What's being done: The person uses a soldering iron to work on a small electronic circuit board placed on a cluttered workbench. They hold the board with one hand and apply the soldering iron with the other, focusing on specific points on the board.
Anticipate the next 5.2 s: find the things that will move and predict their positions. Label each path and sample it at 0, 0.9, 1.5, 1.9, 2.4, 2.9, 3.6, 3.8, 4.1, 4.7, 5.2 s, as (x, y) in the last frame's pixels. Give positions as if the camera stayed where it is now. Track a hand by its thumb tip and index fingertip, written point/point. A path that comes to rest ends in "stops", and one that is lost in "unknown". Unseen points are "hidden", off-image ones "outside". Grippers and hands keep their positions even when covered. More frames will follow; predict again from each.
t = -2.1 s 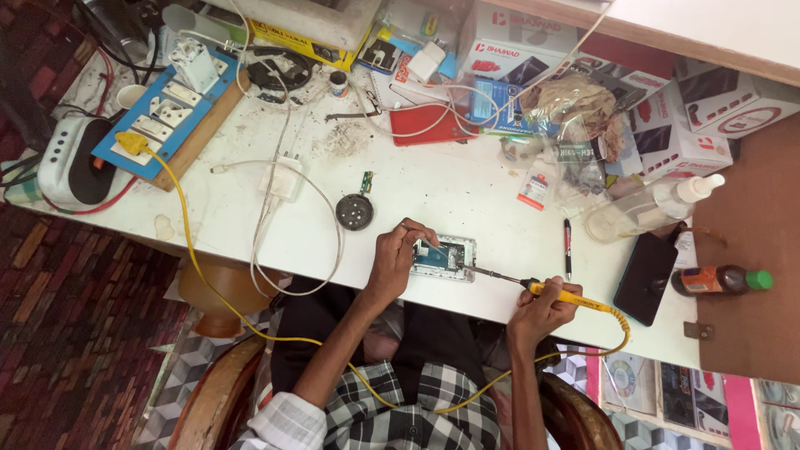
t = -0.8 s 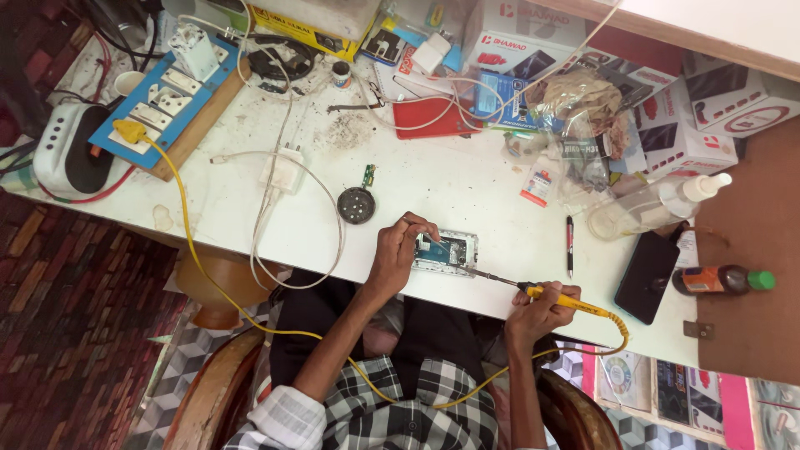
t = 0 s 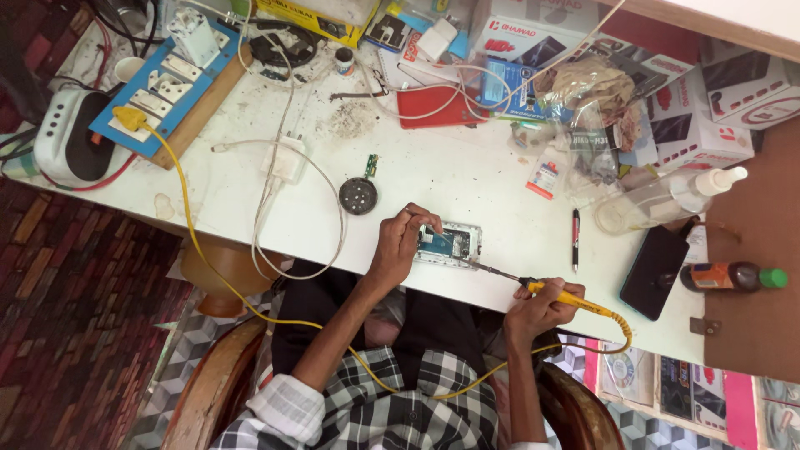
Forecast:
right hand: (561, 280)/(551, 287) (553, 292)/(554, 294) (558, 296)/(556, 292) (560, 294)/(560, 294) (552, 293)/(554, 293) (550, 293)/(550, 294) (558, 294)/(557, 296) (556, 292)/(554, 294) (556, 290)/(558, 292) (549, 297)/(550, 297) (547, 296)/(546, 297)

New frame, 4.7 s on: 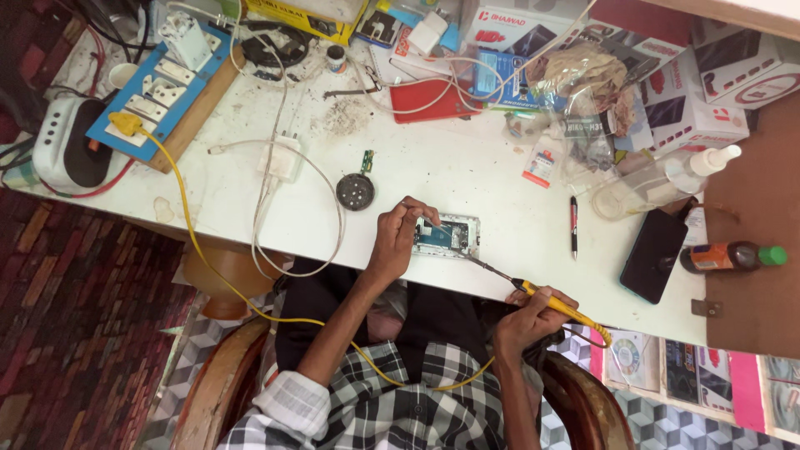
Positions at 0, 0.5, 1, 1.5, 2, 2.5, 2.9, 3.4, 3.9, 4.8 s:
yellow soldering iron: (531, 290) (529, 289) (536, 292) (536, 291) (554, 270) (553, 261) (579, 275) (586, 277) (588, 277) (571, 274)
opened phone with exposed circuit board: (444, 235) (442, 235) (443, 235) (442, 234) (460, 243) (461, 237) (466, 236) (449, 219) (444, 233) (447, 222)
left hand: (419, 207)/(428, 219) (418, 205)/(428, 218) (417, 205)/(430, 218) (417, 204)/(430, 215) (434, 223)/(450, 230) (428, 214)/(446, 219) (460, 221)/(443, 208) (427, 238)/(424, 231) (448, 258)/(435, 217) (445, 237)/(417, 193)
right hand: (549, 289)/(550, 289) (547, 288)/(546, 290) (557, 292)/(556, 295) (555, 290)/(555, 293) (574, 267)/(573, 268) (571, 257)/(568, 260) (607, 272)/(595, 279) (614, 276)/(600, 283) (615, 274)/(600, 282) (601, 269)/(589, 276)

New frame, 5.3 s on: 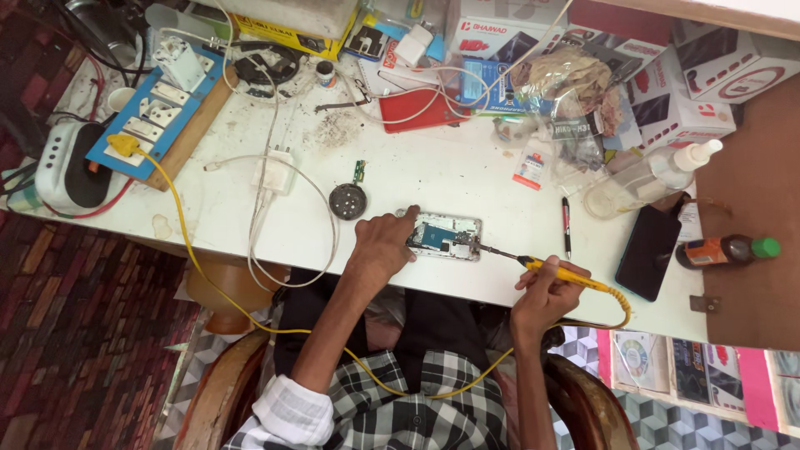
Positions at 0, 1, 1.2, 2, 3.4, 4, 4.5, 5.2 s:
yellow soldering iron: (539, 265) (534, 263) (545, 266) (540, 263) (533, 267) (527, 261) stops
left hand: (413, 257)/(412, 208) (397, 199)/(393, 192) (409, 239)/(388, 227) (417, 214)/(396, 189) (411, 194)/(423, 201) (407, 195)/(420, 209) (400, 195)/(410, 208) (404, 204)/(421, 218)
right hand: (555, 259)/(555, 263) (549, 257)/(550, 260) (561, 260)/(562, 264) (557, 260)/(557, 264) (551, 259)/(549, 263) (543, 255)/(542, 258) (543, 254)/(541, 258) (542, 249)/(538, 252)

